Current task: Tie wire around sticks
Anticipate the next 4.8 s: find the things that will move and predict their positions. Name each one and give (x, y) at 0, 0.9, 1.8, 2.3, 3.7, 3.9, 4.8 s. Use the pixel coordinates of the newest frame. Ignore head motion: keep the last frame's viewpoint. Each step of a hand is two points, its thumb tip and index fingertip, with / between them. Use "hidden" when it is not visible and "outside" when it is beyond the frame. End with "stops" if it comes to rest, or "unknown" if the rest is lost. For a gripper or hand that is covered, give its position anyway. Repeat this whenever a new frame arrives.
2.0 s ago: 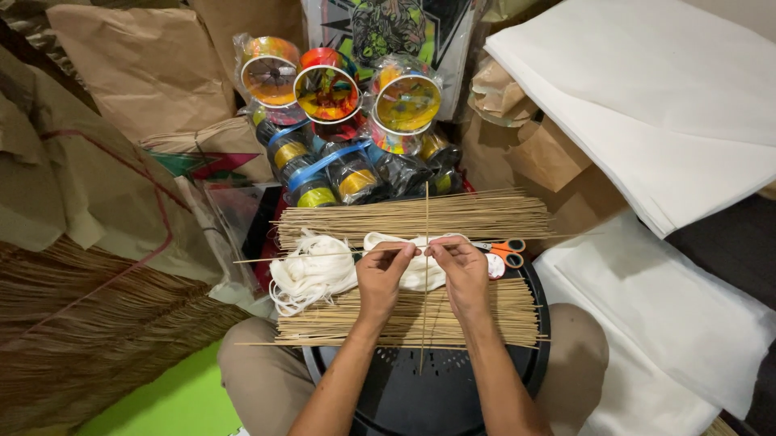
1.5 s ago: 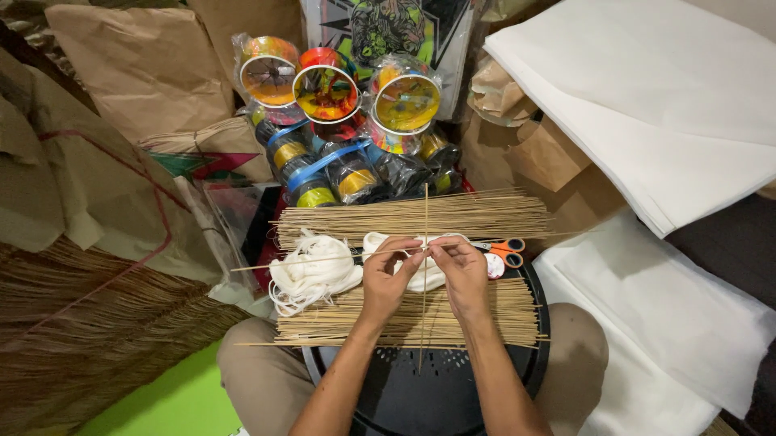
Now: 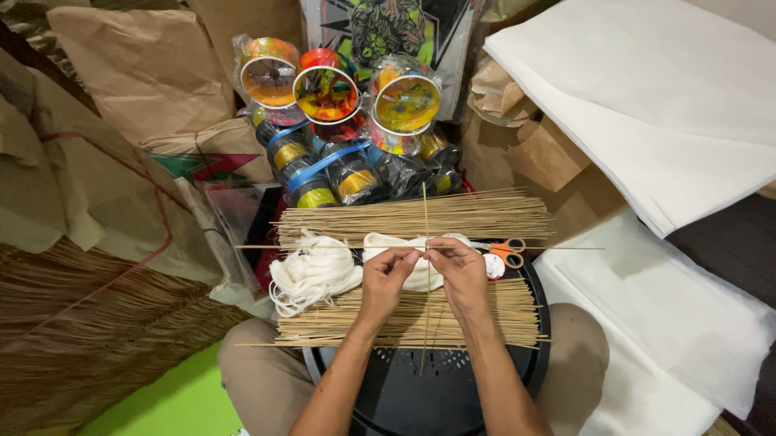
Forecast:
crossed thin bamboo sticks: (427, 248) (423, 246) (425, 246) (417, 256) (474, 253) (465, 247) (451, 242)
thin white thread: (423, 252) (420, 258) (424, 262) hidden (392, 220) hidden hidden
left hand: (420, 253)/(424, 251) (420, 268)/(428, 268) (420, 272)/(427, 272) (417, 233)/(411, 239) (314, 186)/(318, 173) (345, 198)/(346, 141) (403, 293)/(408, 283)
right hand: (428, 253)/(430, 242) (423, 249)/(423, 244) (426, 250)/(425, 244) (416, 259)/(415, 256) (475, 257)/(475, 252) (466, 251)/(467, 245) (452, 244)/(451, 239)

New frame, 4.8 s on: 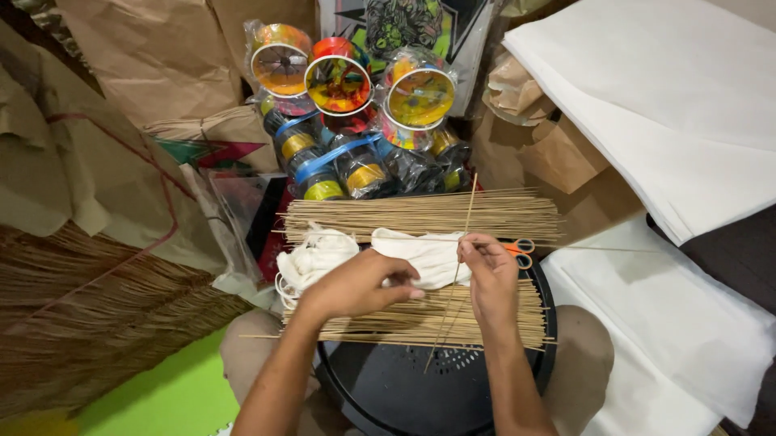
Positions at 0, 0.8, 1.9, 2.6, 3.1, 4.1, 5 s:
crossed thin bamboo sticks: (463, 243) (450, 249) (443, 252) (448, 247) (438, 255) (439, 274) (469, 257)
left hand: (415, 294)/(420, 284) (319, 243)/(330, 241) (415, 290)/(428, 226) (424, 291)/(438, 290) (425, 270)/(427, 273) (432, 206)/(434, 203) (315, 220)/(319, 219)
right hand: (464, 245)/(463, 240) (450, 252)/(449, 249) (444, 256)/(443, 251) (450, 251)/(447, 246) (437, 257)/(436, 252) (438, 277)/(440, 272) (473, 262)/(473, 257)

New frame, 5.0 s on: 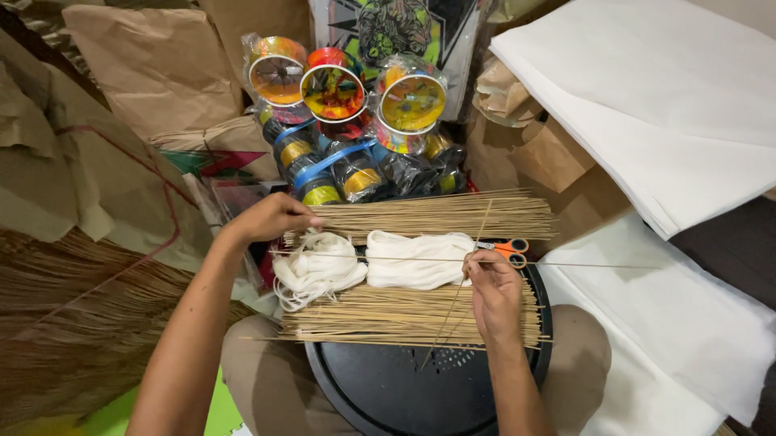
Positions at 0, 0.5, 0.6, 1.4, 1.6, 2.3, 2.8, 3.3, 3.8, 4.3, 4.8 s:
crossed thin bamboo sticks: (468, 260) (466, 255) (465, 255) (456, 259) (451, 257) (444, 258) (429, 270) (429, 277) (460, 265) (464, 259) (465, 256)
thin white thread: (394, 242) hidden hidden hidden hidden hidden hidden hidden hidden (380, 228) (409, 244)
left hand: (317, 227)/(320, 226) (323, 241)/(337, 208) (358, 254)/(374, 211) (432, 295)/(445, 291) (426, 283)/(439, 277) (408, 301)/(412, 301) (432, 235)/(429, 241) (438, 224)/(432, 218) (390, 230)/(393, 231) (294, 202)/(293, 200) (403, 317)/(408, 315)
right hand: (471, 265)/(472, 261) (468, 259)/(469, 256) (466, 259)/(467, 255) (456, 263)/(458, 259) (451, 260)/(452, 256) (444, 262)/(445, 252) (428, 272)/(429, 267) (427, 280)/(429, 273) (461, 268)/(465, 262) (465, 265)/(468, 257) (466, 260)/(468, 255)

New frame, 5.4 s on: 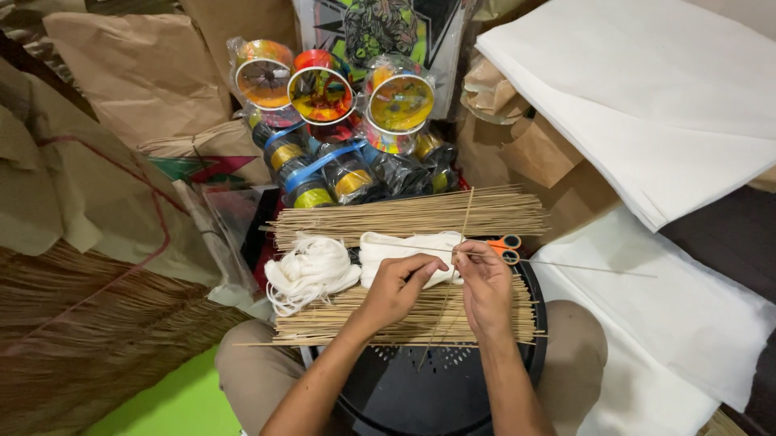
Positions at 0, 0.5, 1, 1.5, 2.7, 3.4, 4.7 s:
crossed thin bamboo sticks: (457, 252) (450, 251) (431, 257) (421, 281) (453, 260) (447, 265) (418, 287)
left hand: (435, 265)/(449, 267) (427, 297)/(440, 297) (420, 269)/(429, 265) (432, 235)/(428, 229) (289, 244)/(291, 206) (427, 276)/(439, 282) (420, 249)/(414, 243)
right hand: (457, 256)/(459, 248) (452, 256)/(454, 247) (428, 261)/(429, 251) (417, 289)/(418, 280) (453, 265)/(455, 260) (446, 269)/(450, 256) (414, 292)/(414, 284)

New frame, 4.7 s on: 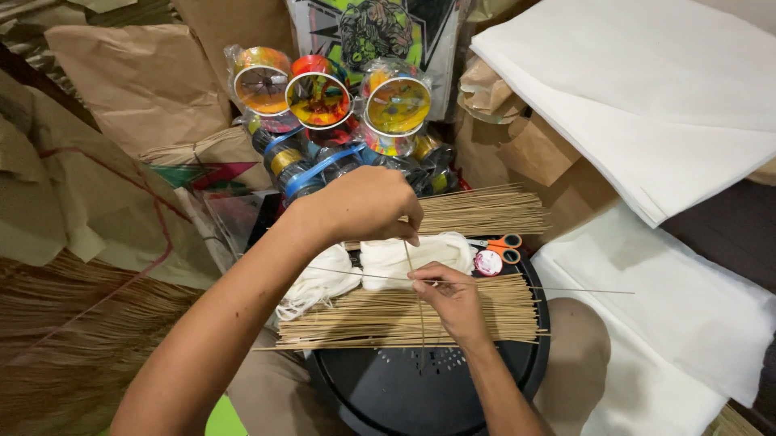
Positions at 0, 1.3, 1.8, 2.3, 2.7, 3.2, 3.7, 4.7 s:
crossed thin bamboo sticks: (415, 280) (462, 270) (459, 267) (454, 265) (467, 266) (464, 266) (444, 275) (433, 279)
thin white thread: hidden (302, 164) (273, 137) hidden hidden hidden hidden hidden
left hand: (415, 241)/(409, 235) (176, 48)/(170, 56) (60, 5)/(103, 12) (296, 133)/(295, 111) (290, 168)/(288, 145) (283, 235)/(268, 191) (438, 295)/(445, 264) (426, 287)/(423, 289)
right hand: (410, 284)/(410, 276) (464, 276)/(465, 266) (458, 273)/(459, 265) (454, 272)/(455, 263) (469, 274)/(470, 264) (466, 273)/(466, 264) (441, 282)/(440, 271) (426, 281)/(428, 274)

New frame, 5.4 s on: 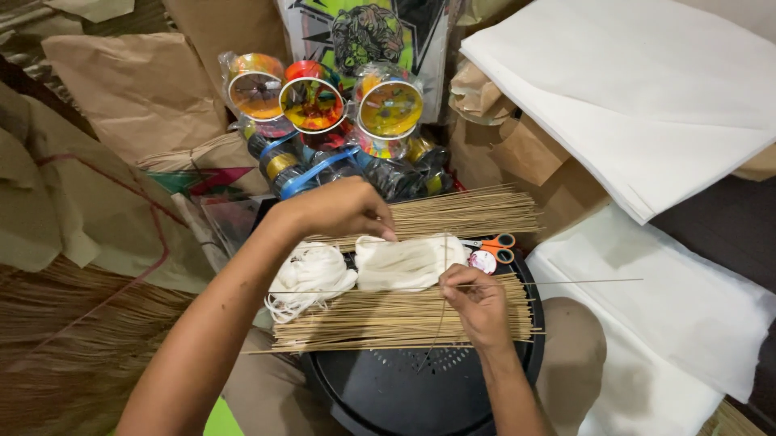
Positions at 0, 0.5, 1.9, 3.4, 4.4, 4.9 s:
crossed thin bamboo sticks: (445, 285) (458, 279) (443, 278) (417, 284) (460, 273) (438, 278)
thin white thread: hidden (350, 232) (438, 282) hidden (372, 247) (433, 281)
left hand: (399, 242)/(398, 238) (242, 181)/(244, 175) (435, 281)/(440, 280) (425, 237)/(414, 236) (286, 218)/(281, 201) (432, 284)/(444, 251)
right hand: (440, 290)/(446, 285) (456, 284)/(462, 278) (441, 281)/(449, 277) (413, 290)/(414, 282) (461, 280)/(463, 270) (442, 284)/(444, 271)

